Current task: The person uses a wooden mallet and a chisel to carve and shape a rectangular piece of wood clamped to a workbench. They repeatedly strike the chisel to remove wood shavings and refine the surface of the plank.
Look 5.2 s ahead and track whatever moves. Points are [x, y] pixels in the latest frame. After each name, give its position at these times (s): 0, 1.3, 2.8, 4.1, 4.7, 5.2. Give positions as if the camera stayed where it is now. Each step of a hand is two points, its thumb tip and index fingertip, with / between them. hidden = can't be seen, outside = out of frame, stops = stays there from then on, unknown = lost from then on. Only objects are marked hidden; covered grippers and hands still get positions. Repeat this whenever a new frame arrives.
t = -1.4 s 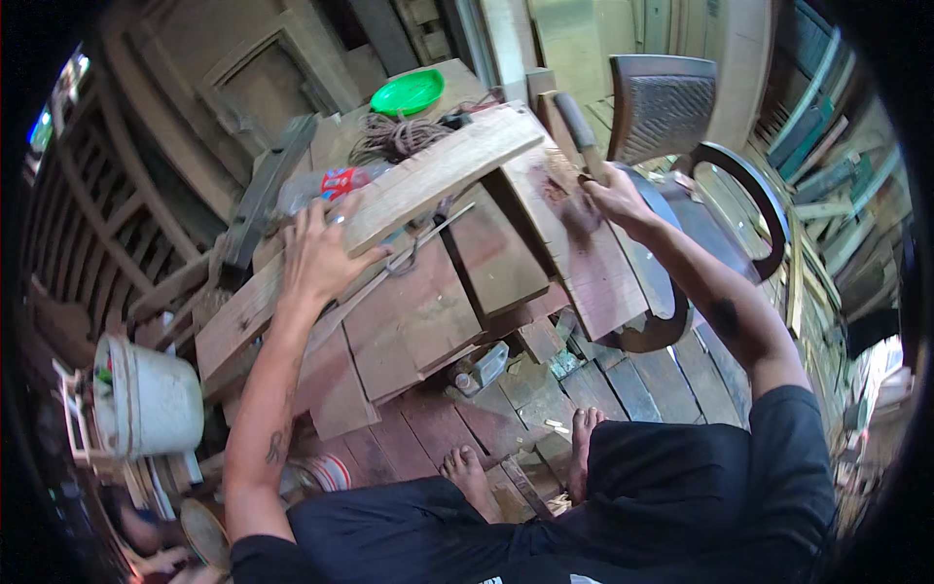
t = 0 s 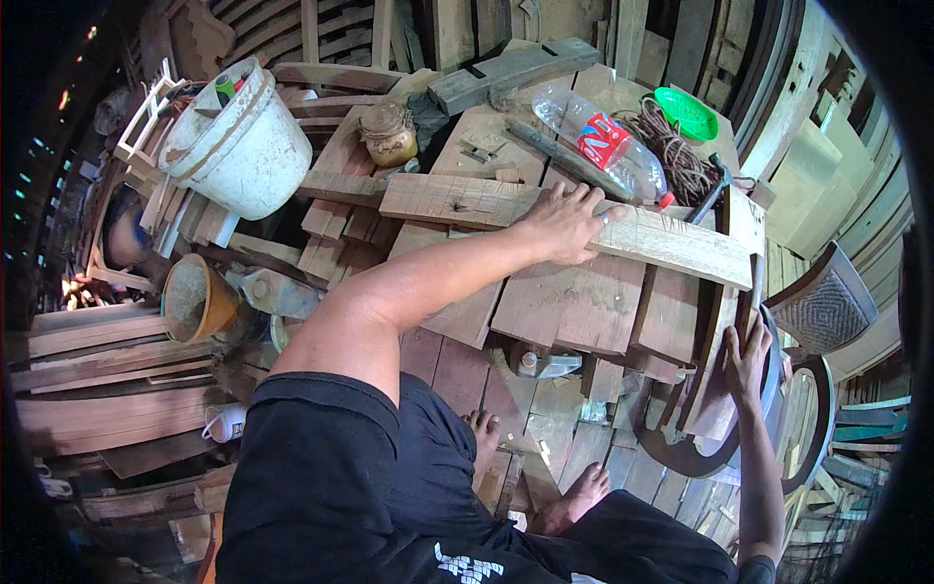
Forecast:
long curved pale wooden plank: hidden [574, 223] [619, 239] [636, 301] stops
wooden-handled tool with dark cylindrical head: [753, 304] [752, 303] [755, 303] [687, 335] [715, 322] [724, 322]
right hand: [733, 331]/[759, 312] [734, 331]/[758, 311] [746, 329]/[755, 322] [692, 377]/[700, 333] [704, 362]/[723, 322] [718, 363]/[729, 322]

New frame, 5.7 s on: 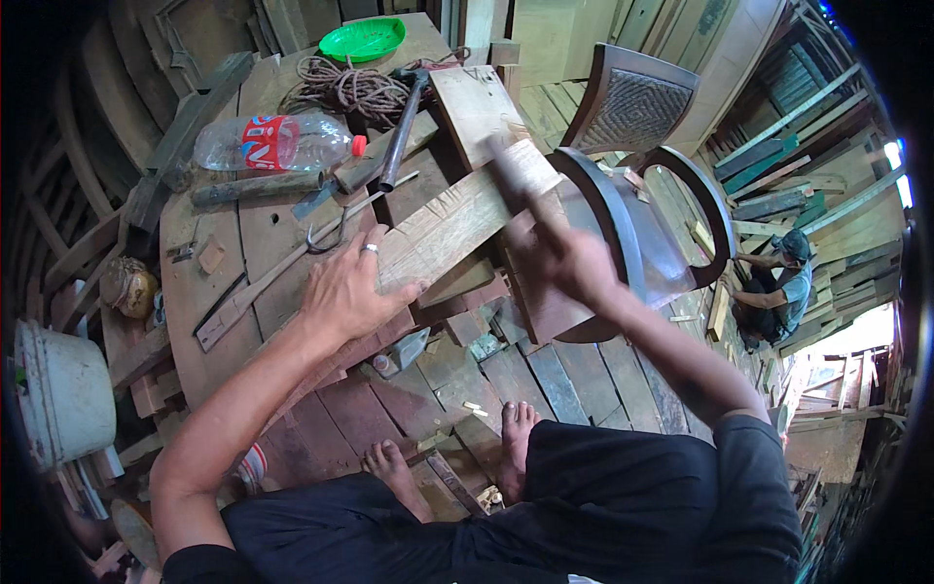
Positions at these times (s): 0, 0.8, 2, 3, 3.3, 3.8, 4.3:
wooden-handled tool with dark cylindrical head: [536, 201] [517, 232] [528, 223] [568, 199] [541, 221] [524, 193] [487, 218]
right hand: [540, 244]/[532, 194] [550, 283]/[525, 239] [557, 267]/[542, 221] [578, 262]/[569, 225] [565, 276]/[553, 231] [528, 232]/[525, 184] [515, 255]/[492, 218]

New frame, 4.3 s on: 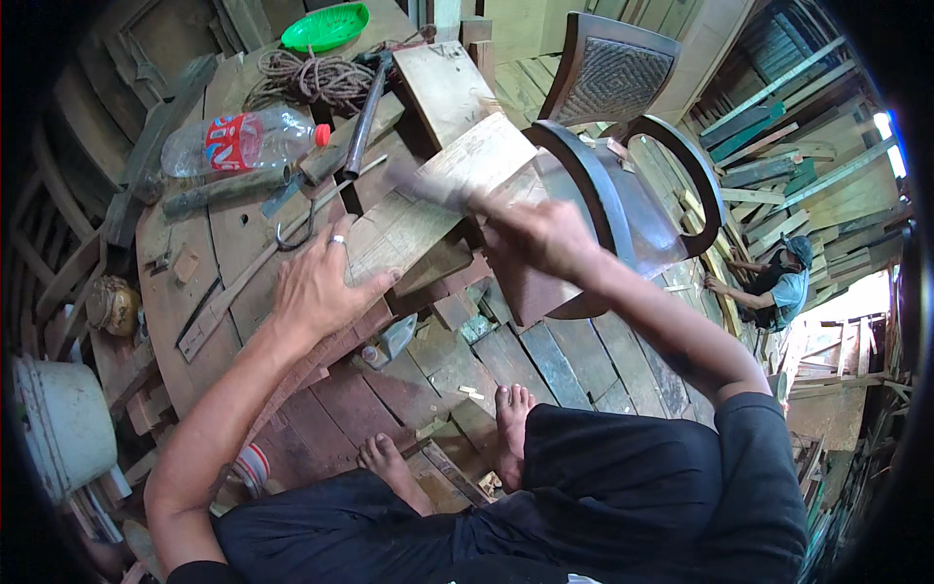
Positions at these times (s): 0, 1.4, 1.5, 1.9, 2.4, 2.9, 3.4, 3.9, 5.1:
wooden-handled tool with dark cylindrical head: [467, 199] [489, 181] [543, 152] [521, 172] [524, 172] [484, 197] [466, 228] [479, 150] [518, 152]
left hand: [392, 275]/[341, 215] [388, 277]/[339, 216] [394, 273]/[345, 213] [394, 273]/[346, 215] [390, 275]/[361, 203] [394, 282]/[369, 208] [397, 278]/[358, 206] stops
right hand: [498, 235]/[472, 198] [529, 223]/[509, 179] [549, 199]/[539, 152] [535, 213]/[522, 164] [544, 211]/[533, 163] [508, 235]/[491, 176] [509, 258]/[479, 202] [505, 210]/[486, 150] [542, 173]/[535, 173]

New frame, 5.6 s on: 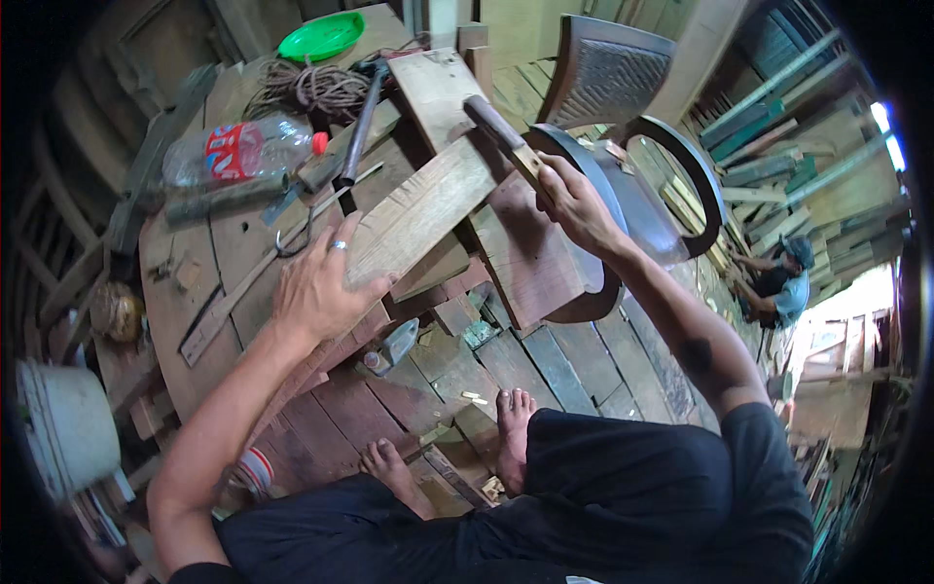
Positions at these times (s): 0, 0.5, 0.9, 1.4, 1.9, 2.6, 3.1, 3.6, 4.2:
wooden-handled tool with dark cylindrical head: [518, 150] [525, 148] [506, 169] [509, 164] [478, 169] [450, 187] [464, 156] [458, 232] [528, 157]
right hand: [537, 169]/[530, 160] [545, 155]/[531, 182] [532, 176]/[512, 195] [539, 171]/[516, 189] [497, 225]/[487, 168] [480, 247]/[457, 184] [483, 222]/[468, 163] [500, 274]/[470, 232] [533, 234]/[521, 179]

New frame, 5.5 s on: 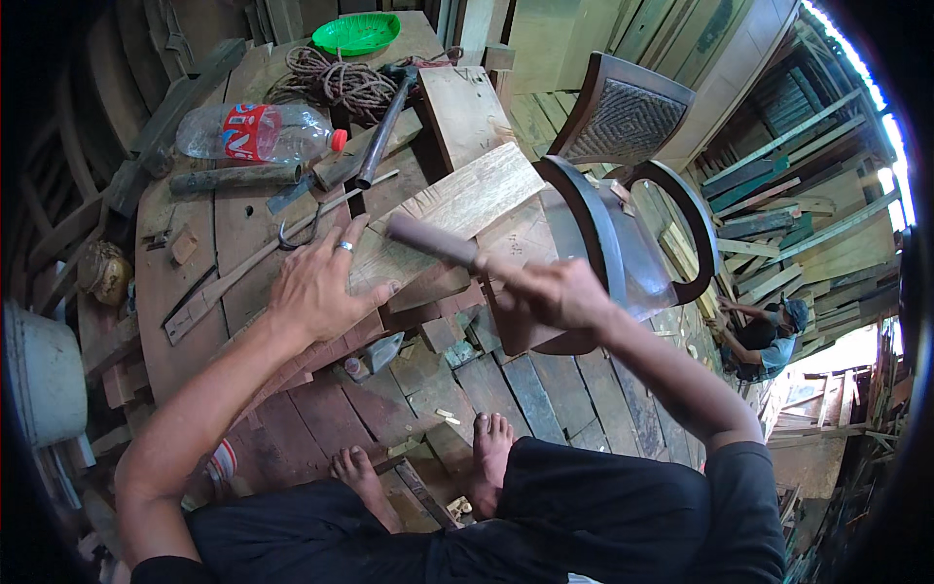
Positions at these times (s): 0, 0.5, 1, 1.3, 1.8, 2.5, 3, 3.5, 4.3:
wooden-handled tool with dark cylindrical head: [474, 258] [531, 197] [493, 233] [526, 203] [459, 279] [478, 277] [509, 202] [498, 205] [452, 273]
right hand: [516, 292]/[492, 247] [533, 268]/[530, 210] [517, 288]/[502, 239] [526, 266]/[522, 213] [503, 300]/[481, 259] [521, 294]/[497, 256] [518, 260]/[509, 206] [503, 265]/[499, 210] [495, 295]/[471, 253]

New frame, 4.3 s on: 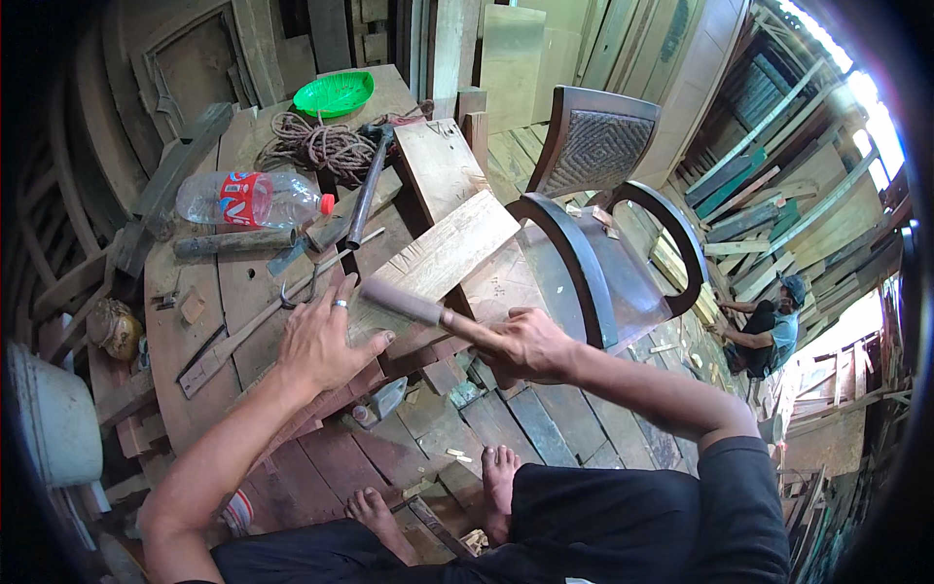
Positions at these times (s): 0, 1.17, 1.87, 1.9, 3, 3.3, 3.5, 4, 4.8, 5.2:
wooden-handled tool with dark cylindrical head: [442, 317] [465, 279] [471, 264] [496, 239] [464, 276] [439, 313] [506, 230] [454, 298] [458, 308] [451, 311]
right hand: [485, 333]/[458, 297] [496, 319]/[474, 279] [497, 306]/[481, 259] [501, 299]/[489, 250] [489, 320]/[473, 271] [491, 339]/[457, 301] [514, 293]/[505, 239] [499, 326]/[479, 285] [503, 334]/[476, 294] [499, 336]/[466, 302]

